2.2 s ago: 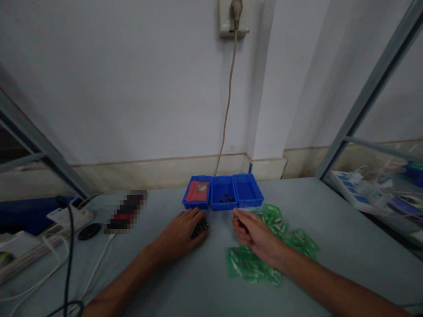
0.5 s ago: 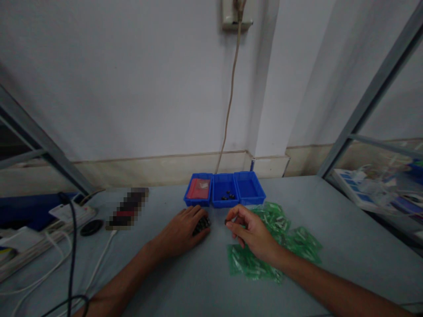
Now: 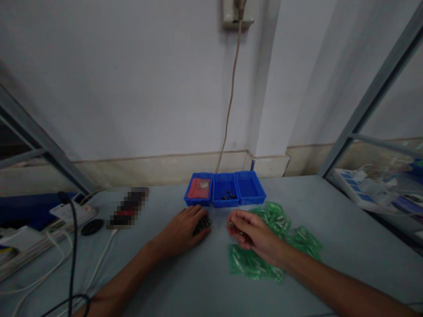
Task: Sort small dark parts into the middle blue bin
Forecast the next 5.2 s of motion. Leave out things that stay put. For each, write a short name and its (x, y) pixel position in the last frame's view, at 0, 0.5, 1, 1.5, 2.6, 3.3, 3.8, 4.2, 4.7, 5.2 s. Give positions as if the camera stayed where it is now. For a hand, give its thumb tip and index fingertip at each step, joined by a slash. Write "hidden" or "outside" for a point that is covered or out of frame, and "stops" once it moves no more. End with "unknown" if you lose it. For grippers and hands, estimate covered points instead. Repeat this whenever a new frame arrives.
handful of small dark metal parts: (233, 225) (238, 221) (238, 221) (234, 221) (241, 214) (231, 220) (239, 213) (236, 215) (234, 209) (240, 208)
right hand: (230, 217)/(231, 227) (233, 210)/(244, 230) (234, 211)/(241, 228) (232, 212)/(234, 222) (238, 205)/(241, 222) (226, 226)/(233, 221) (237, 208)/(235, 211) (230, 218)/(232, 214) (234, 211)/(234, 206) (240, 204)/(235, 204)

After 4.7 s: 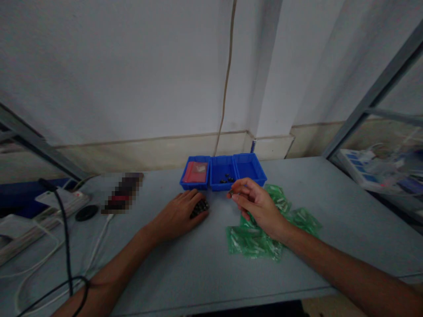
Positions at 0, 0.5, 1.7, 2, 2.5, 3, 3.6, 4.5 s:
handful of small dark metal parts: (231, 194) (238, 192) (238, 189) (250, 197) (245, 200) hidden hidden hidden
right hand: (231, 196)/(232, 190) (238, 188)/(233, 189) (238, 186)/(240, 189) (234, 195)/(232, 187) (230, 199)/(230, 176) (228, 204)/(220, 192) (219, 228)/(205, 209) (218, 224)/(213, 214)

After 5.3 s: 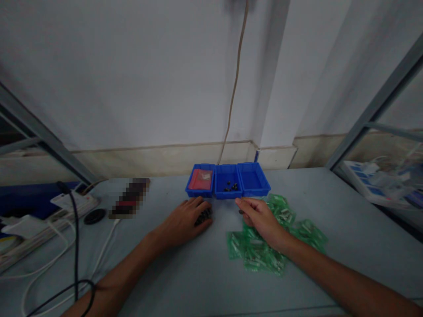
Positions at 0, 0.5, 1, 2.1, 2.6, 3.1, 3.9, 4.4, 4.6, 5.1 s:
handful of small dark metal parts: (241, 211) (240, 209) (237, 206) (234, 206) stops
right hand: (235, 199)/(243, 214) (236, 198)/(244, 211) (236, 199)/(238, 205) (235, 202)/(235, 204) (233, 205)/(232, 204) (236, 200)/(233, 204) (236, 201)/(233, 203) (236, 201)/(232, 206) (236, 201)/(232, 205) (232, 211)/(233, 207)

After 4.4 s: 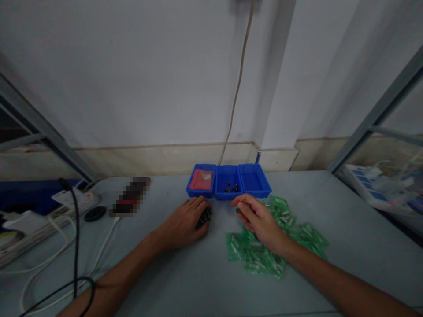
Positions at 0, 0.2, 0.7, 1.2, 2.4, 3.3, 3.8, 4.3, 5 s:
right hand: (237, 202)/(233, 207) (237, 202)/(233, 206) (232, 212)/(233, 208) (237, 202)/(234, 207) (233, 208)/(232, 206) stops

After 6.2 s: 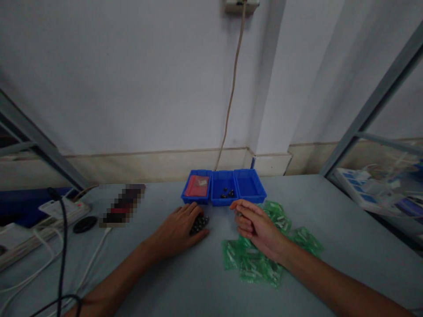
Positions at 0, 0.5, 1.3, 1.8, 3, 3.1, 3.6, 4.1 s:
handful of small dark metal parts: (239, 213) (229, 216) (230, 214) (239, 211) (237, 213) stops
left hand: (208, 231)/(203, 220) (209, 230)/(206, 220) (209, 232)/(214, 219) (210, 233)/(207, 218) (192, 232)/(201, 220) (192, 232)/(200, 221) (194, 230)/(201, 219) (187, 235)/(196, 222)
right hand: (235, 207)/(233, 209) (228, 219)/(226, 216) (229, 217)/(228, 213) (237, 208)/(234, 207) (236, 211)/(233, 209) stops

